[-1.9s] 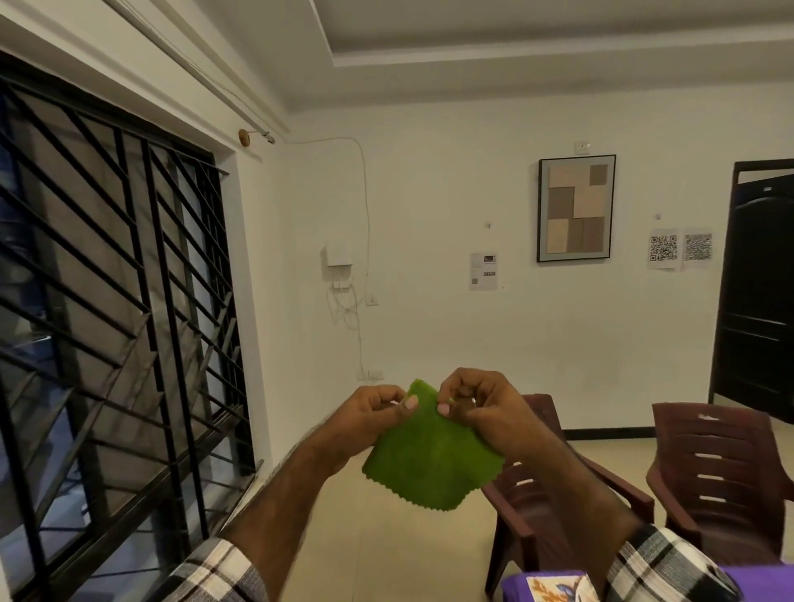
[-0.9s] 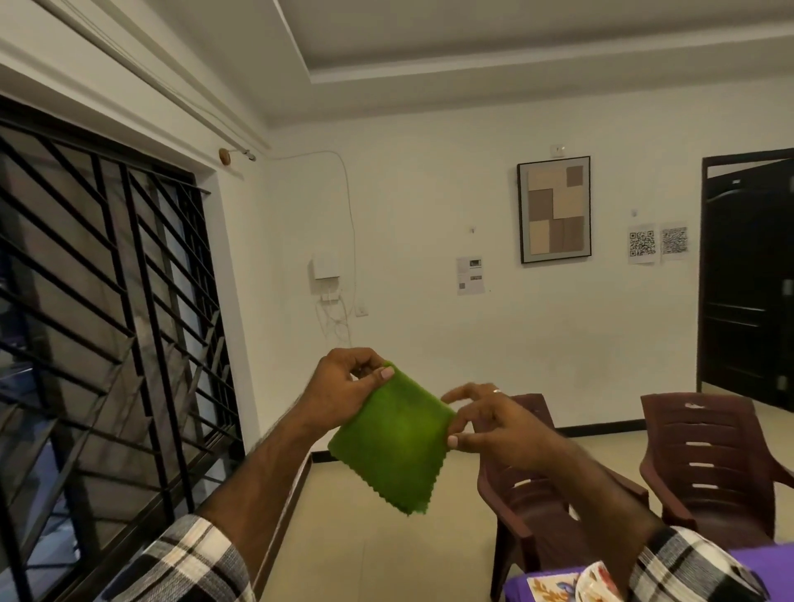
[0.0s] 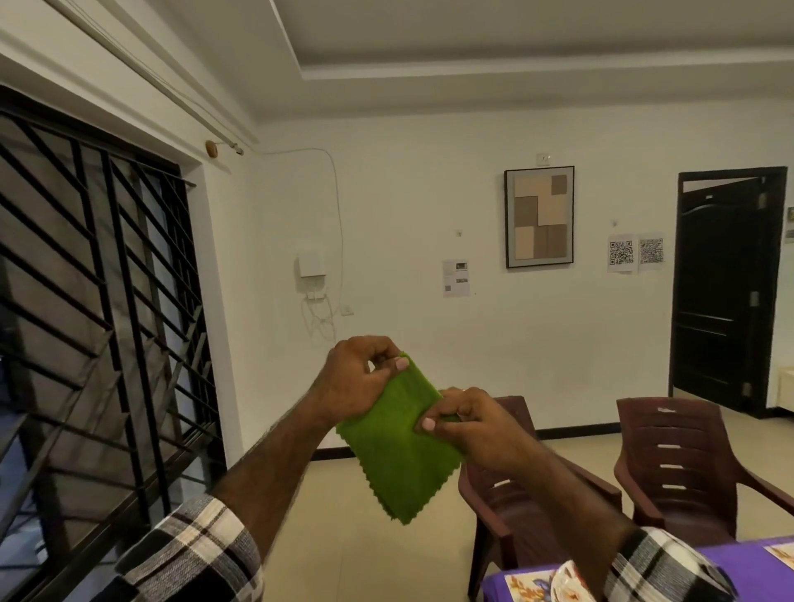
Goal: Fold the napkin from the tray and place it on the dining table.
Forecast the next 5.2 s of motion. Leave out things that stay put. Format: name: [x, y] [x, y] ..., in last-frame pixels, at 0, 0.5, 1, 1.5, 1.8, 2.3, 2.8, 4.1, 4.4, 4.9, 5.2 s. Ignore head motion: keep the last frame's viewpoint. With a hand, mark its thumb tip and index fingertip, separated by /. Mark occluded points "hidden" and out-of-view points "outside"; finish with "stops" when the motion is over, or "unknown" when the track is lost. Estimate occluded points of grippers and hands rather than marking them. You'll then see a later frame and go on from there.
lime green napkin: [403, 444] [387, 457] [398, 498] [405, 593] [415, 594] outside outside outside [414, 596] outside outside
left hand: [404, 358]/[401, 367] [406, 383]/[408, 389] [357, 468]/[342, 472] [388, 579]/[389, 562] outside/[384, 543] [402, 564]/[405, 591] [395, 564]/[386, 580] [390, 566]/[381, 554] [382, 546]/[362, 515] outside/[382, 570] [390, 557]/[384, 555]
right hand: [424, 421]/[419, 425] [409, 426]/[409, 419] [429, 483]/[419, 476] [425, 576]/[420, 562] [439, 596]/[433, 544] [449, 542]/[439, 579] [457, 539]/[450, 587] [451, 537]/[447, 573] [444, 531]/[444, 555] [429, 593]/[444, 570] [434, 544]/[438, 582]

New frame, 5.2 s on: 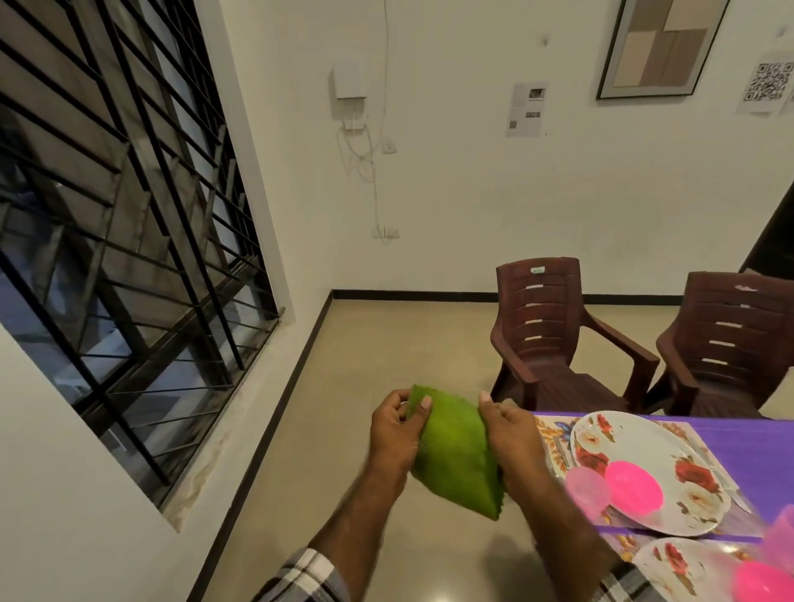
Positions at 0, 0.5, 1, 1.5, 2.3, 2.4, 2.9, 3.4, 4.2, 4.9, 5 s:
lime green napkin: [455, 451] [444, 463] [449, 428] [426, 421] [496, 337] [513, 334] [571, 365] [658, 417] [735, 462] [750, 461] [750, 461]
left hand: [433, 399]/[426, 395] [448, 395]/[437, 372] [412, 403]/[420, 394] [397, 374]/[401, 388] [485, 335]/[492, 323] [491, 330]/[493, 319] [553, 340]/[567, 332] [632, 386]/[657, 386] [709, 433]/[752, 432] [675, 395]/[729, 383] [667, 399]/[718, 388]
right hand: [481, 394]/[481, 427] [463, 412]/[456, 434] [470, 421]/[461, 396] [449, 375]/[443, 401] [512, 327]/[515, 333] [524, 327]/[536, 324] [585, 347]/[591, 344] [653, 407]/[692, 408] [726, 455]/[787, 470] [708, 415]/[756, 417] [698, 421]/[746, 427]

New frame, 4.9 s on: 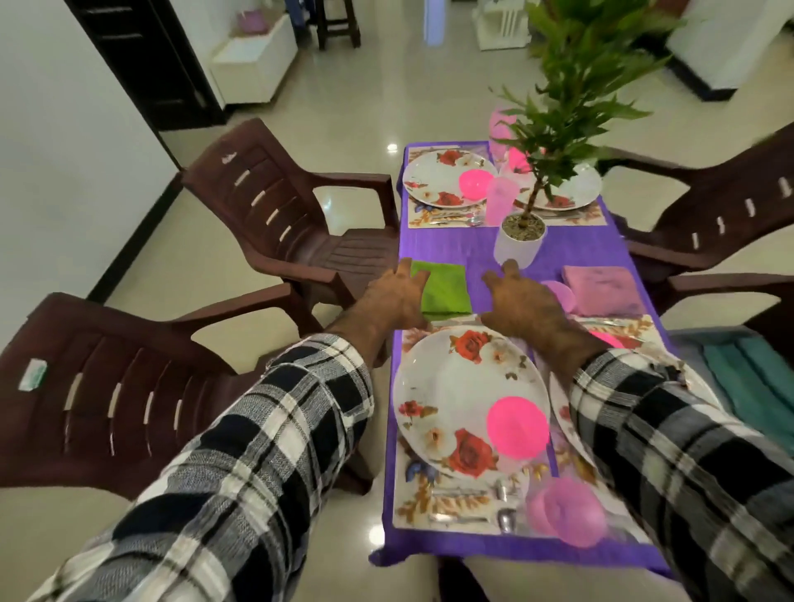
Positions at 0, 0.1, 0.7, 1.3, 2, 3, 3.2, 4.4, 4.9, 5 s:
teal napkin: [752, 382] [752, 382] [752, 382] [752, 382] [752, 382] outside outside outside hidden hidden
left hand: [432, 330]/[426, 267] [453, 347]/[443, 285] [783, 504]/[758, 419] outside [762, 408]/[729, 387] outside/[782, 388] outside outside unknown
right hand: [480, 318]/[487, 277] [507, 338]/[520, 299] outside outside outside outside outside outside unknown

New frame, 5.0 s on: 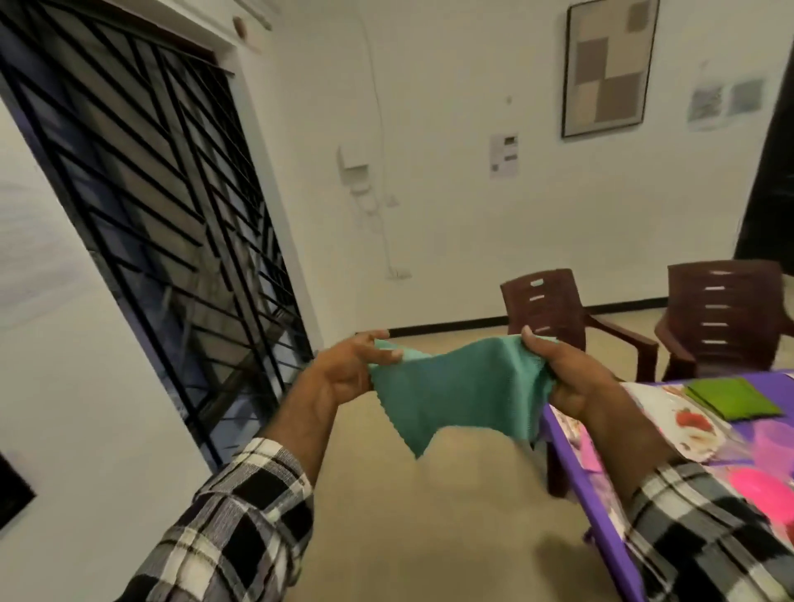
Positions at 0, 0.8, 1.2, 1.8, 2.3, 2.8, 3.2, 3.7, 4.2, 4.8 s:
teal napkin: [462, 389] [432, 268] [431, 221] [428, 197] [413, 231] [401, 226] [432, 235] [472, 231] [442, 221] [426, 265]
left hand: [403, 359]/[396, 344] [382, 256]/[368, 243] [368, 211]/[363, 208] [372, 170]/[368, 172] [418, 176]/[416, 173] [337, 218]/[330, 220] [403, 241]/[400, 237] [449, 239]/[454, 236] [387, 219]/[380, 218] [392, 243]/[391, 241]
right hand: [518, 334]/[507, 344] [476, 226]/[477, 239] [482, 190]/[484, 180] [492, 171]/[492, 181] [423, 207]/[420, 213] [456, 202]/[452, 197] [434, 183]/[424, 181] [490, 162]/[478, 154] [502, 187]/[501, 185] [463, 245]/[452, 242]

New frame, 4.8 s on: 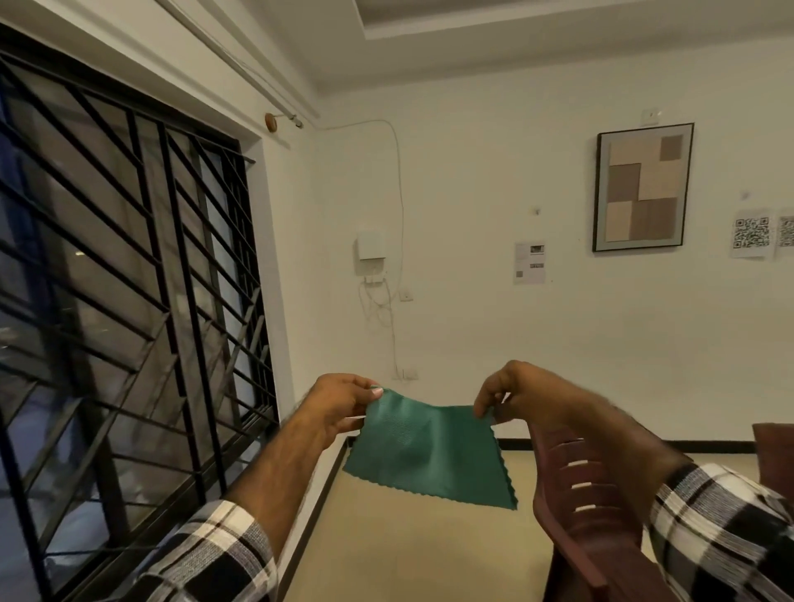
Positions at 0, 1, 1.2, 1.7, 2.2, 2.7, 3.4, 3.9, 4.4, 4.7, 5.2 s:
teal napkin: [429, 451] [429, 457] [407, 438] [439, 421] [491, 463] [488, 461] [461, 461] [461, 453] [465, 447] [477, 440] outside
left hand: [381, 399]/[380, 394] [426, 392]/[423, 390] [400, 380]/[402, 377] [380, 403]/[382, 401] [476, 423]/[468, 431] [465, 439]/[453, 409] [449, 386]/[447, 391] [463, 381]/[459, 382] [472, 375]/[468, 376] [462, 351]/[459, 362] [469, 571]/[456, 554]
right hand: [493, 419]/[476, 415] [426, 402]/[437, 372] [447, 416]/[450, 407] [477, 372]/[475, 355] [485, 381]/[465, 351] [479, 394]/[466, 358] [476, 418]/[464, 418] [490, 426]/[487, 431] [523, 427]/[534, 428] [509, 413]/[508, 419] [527, 591]/[536, 564]

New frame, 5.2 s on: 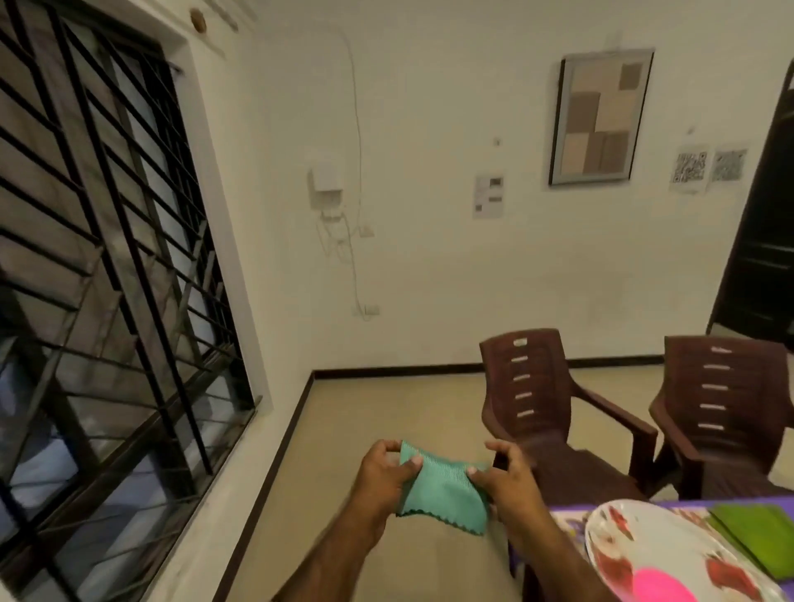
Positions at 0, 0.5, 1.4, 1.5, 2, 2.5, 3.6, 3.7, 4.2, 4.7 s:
teal napkin: [443, 490] outside outside outside outside [480, 601] outside outside outside outside
left hand: [423, 460]/[411, 449] outside/[438, 565] outside/[534, 559] outside/[513, 545] [488, 568]/[489, 569] outside/[431, 523] [392, 568]/[407, 573] [392, 568]/[412, 585] outside outside
right hand: [470, 471]/[478, 451] outside/[477, 574] [552, 589]/[535, 586] [559, 585]/[551, 594] [560, 601]/[549, 557] [512, 573]/[517, 543] [454, 555]/[440, 579] [458, 558]/[443, 598] outside outside

